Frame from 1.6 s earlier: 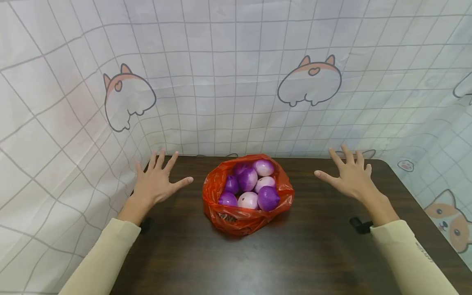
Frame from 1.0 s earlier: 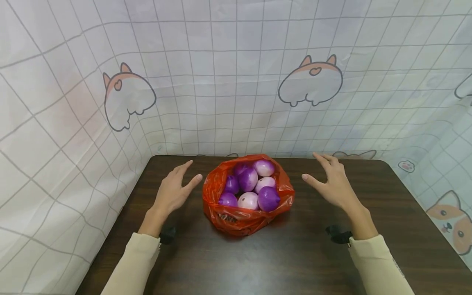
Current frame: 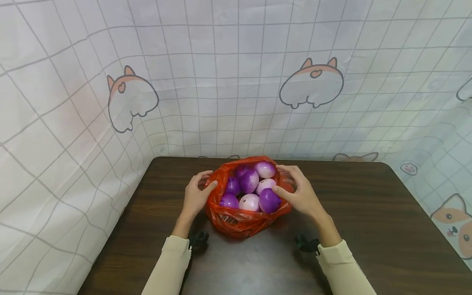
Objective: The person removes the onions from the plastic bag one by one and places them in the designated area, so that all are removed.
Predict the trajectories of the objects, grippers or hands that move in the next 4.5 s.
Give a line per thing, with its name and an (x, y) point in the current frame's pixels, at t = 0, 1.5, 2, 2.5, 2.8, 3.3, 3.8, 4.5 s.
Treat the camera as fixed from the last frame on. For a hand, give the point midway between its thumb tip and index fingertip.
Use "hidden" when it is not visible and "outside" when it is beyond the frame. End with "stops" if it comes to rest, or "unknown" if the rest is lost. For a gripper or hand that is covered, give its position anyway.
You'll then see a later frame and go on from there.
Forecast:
purple onion: (269, 201) (270, 199) (270, 200) (271, 198) (271, 197) (273, 192) (276, 187) (288, 179)
left hand: (215, 175) (221, 181) stops
right hand: (273, 177) (265, 196) (264, 197) (265, 194) (265, 193) (267, 188) (271, 184) (284, 176)

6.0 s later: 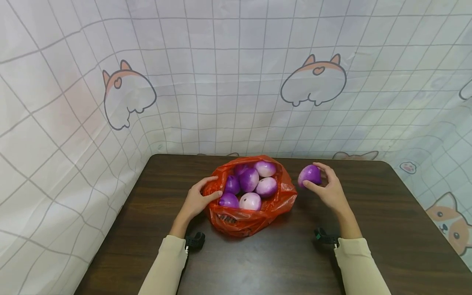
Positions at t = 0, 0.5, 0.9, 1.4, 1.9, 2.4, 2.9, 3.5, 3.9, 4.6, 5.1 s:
right hand: (306, 172) (310, 175) (311, 178) (311, 176) (306, 173) (306, 172) (304, 170) (304, 168) (307, 168) (322, 163) (301, 157)

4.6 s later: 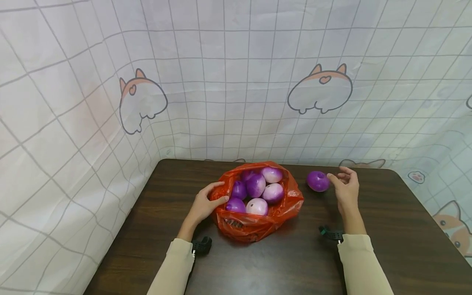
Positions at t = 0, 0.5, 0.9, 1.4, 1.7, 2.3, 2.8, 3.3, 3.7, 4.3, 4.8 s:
right hand: (328, 169) (308, 162) (283, 170) (265, 184) (261, 193) (259, 200) (256, 203) (254, 205) (254, 206) (256, 204) (261, 199)

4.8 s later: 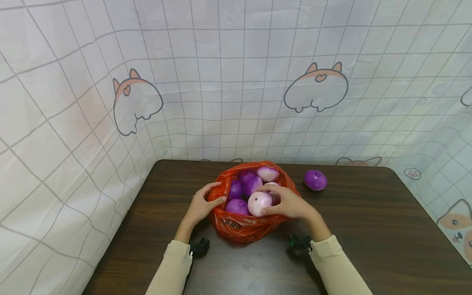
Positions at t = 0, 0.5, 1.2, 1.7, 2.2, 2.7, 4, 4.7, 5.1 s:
pale pink and white onion: (260, 204) (265, 197) (276, 185) (286, 180) (300, 174) (318, 171) (343, 176) (344, 182) (344, 185)
right hand: (258, 199) (264, 192) (275, 182) (285, 177) (298, 172) (316, 168) (340, 173) (341, 178) (340, 181)

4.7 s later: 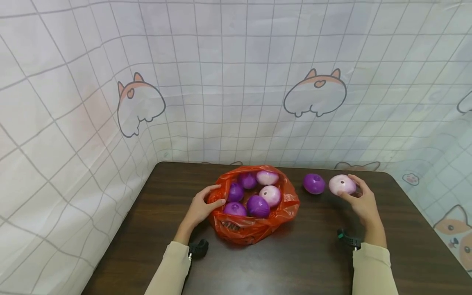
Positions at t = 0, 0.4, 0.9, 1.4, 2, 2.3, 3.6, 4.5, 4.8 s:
right hand: (339, 181) (339, 184) (337, 186) (335, 185) (335, 183) (334, 181) (339, 181) (329, 164) (306, 164)

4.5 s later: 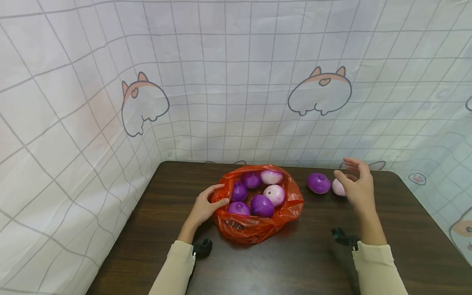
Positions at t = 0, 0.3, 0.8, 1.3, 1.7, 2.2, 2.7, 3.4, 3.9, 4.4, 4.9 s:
purple onion: (263, 206) (263, 206) (263, 206) (263, 206) (263, 206) (259, 209) (259, 209) (261, 205) (264, 200) (269, 194) (276, 189)
right hand: (334, 164) (311, 163) (271, 179) (260, 194) (256, 200) (254, 205) (254, 205) (256, 201) (260, 195) (265, 189) (273, 184)

